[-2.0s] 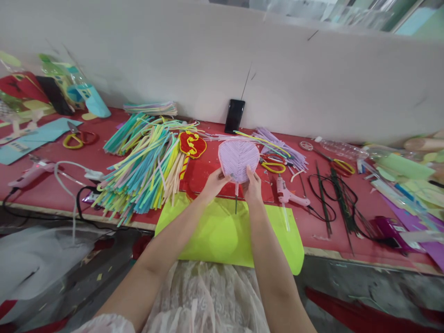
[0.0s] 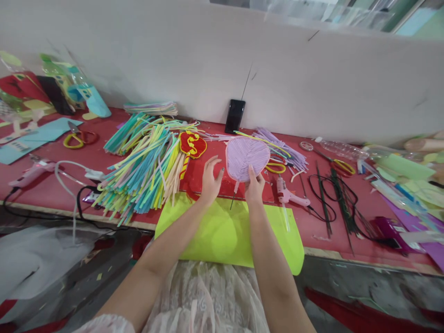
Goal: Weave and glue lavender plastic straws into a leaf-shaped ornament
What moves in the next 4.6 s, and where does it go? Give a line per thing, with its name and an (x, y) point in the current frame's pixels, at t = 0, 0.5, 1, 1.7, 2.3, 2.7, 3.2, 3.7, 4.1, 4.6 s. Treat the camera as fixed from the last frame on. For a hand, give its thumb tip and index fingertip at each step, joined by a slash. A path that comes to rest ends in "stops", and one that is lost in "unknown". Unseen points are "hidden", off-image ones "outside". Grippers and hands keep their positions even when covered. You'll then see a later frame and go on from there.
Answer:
left hand: (224, 168)/(223, 162) (231, 176)/(230, 172) (227, 173)/(227, 174) (225, 167)/(227, 168) (234, 174)/(229, 180) (225, 170)/(225, 175) (225, 172)/(225, 176) (233, 173)/(233, 178) (227, 168)/(224, 174) (232, 174)/(228, 179)

